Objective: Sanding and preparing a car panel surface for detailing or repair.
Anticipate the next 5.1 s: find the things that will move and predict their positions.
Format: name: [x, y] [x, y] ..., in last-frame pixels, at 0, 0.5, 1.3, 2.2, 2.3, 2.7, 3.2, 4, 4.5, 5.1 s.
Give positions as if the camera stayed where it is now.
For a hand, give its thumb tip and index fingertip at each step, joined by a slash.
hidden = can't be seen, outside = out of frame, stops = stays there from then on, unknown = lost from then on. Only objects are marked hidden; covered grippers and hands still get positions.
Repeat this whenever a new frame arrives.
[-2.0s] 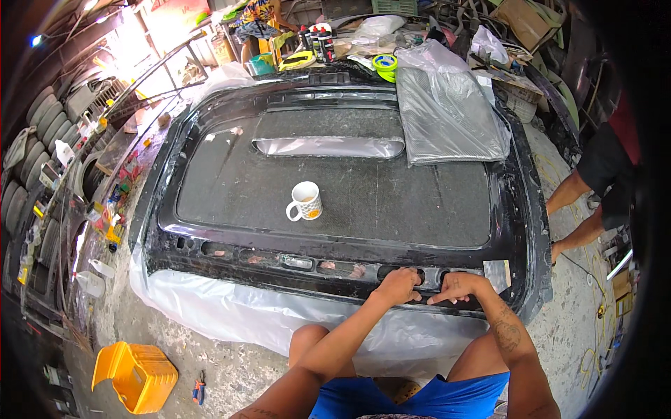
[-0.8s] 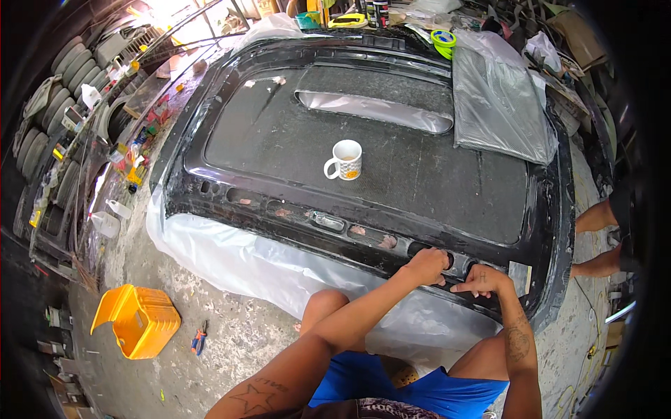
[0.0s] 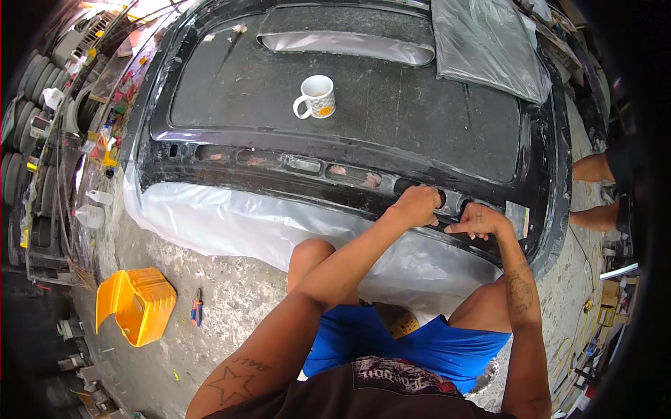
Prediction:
left hand: [433, 223]/[432, 208] [432, 224]/[433, 209] [406, 202]/[404, 183] [382, 207]/[377, 201] [382, 207]/[372, 197] [399, 218]/[384, 201] [416, 220]/[420, 206] [405, 208]/[406, 196] [419, 223]/[436, 202] [416, 220]/[435, 201]
right hand: [447, 232]/[475, 236] [447, 232]/[474, 237] [450, 240]/[474, 238] [461, 250]/[484, 238] stops

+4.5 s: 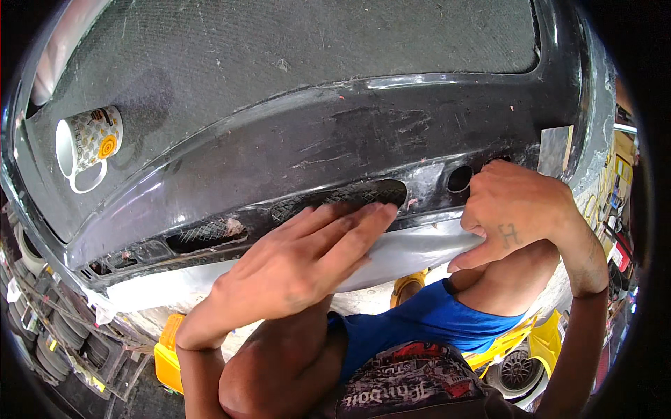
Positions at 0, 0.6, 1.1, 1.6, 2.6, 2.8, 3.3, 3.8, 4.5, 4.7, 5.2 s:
left hand: [364, 261]/[388, 209] [361, 235]/[387, 188] [333, 234]/[339, 200] [306, 255]/[308, 227] [445, 211]/[490, 186] [510, 150]/[555, 160] [525, 141]/[543, 166] [524, 151]/[540, 171] [556, 252]/[583, 227] [485, 381]/[518, 361] [449, 364]/[443, 356]
right hand: [464, 264]/[493, 225] [460, 268]/[498, 226] [458, 267]/[498, 225] [461, 265]/[499, 222] [426, 246]/[464, 219] [415, 239]/[446, 213] [406, 232]/[442, 206] [407, 240]/[438, 209] [415, 236]/[427, 203] [433, 229]/[457, 203] [434, 229]/[478, 208]

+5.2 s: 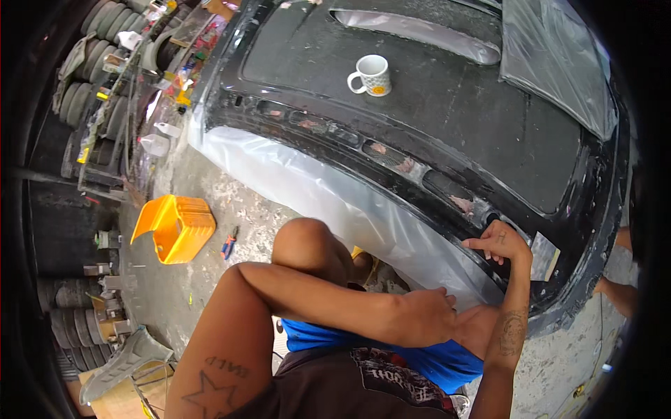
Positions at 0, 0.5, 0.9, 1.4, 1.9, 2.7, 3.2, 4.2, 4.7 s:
left hand: [426, 336]/[425, 329] [430, 357]/[435, 347] [423, 372]/[430, 362] [416, 352]/[424, 338] [421, 343]/[429, 328] [428, 336]/[433, 324] [424, 336]/[431, 321] [426, 338]/[431, 325] [431, 290]/[446, 268]

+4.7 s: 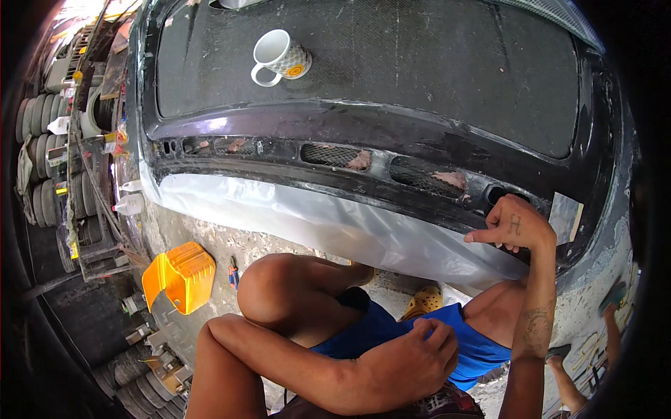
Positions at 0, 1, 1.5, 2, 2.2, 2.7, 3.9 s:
left hand: [403, 404]/[435, 344] [416, 367]/[438, 347] [396, 217]/[426, 191] [415, 220]/[440, 196] [417, 218]/[444, 193] [400, 198]/[408, 186] [430, 190]/[441, 172]
right hand: [471, 240]/[504, 245] [469, 241]/[504, 245] [472, 243]/[507, 244] [472, 251]/[513, 248] stops

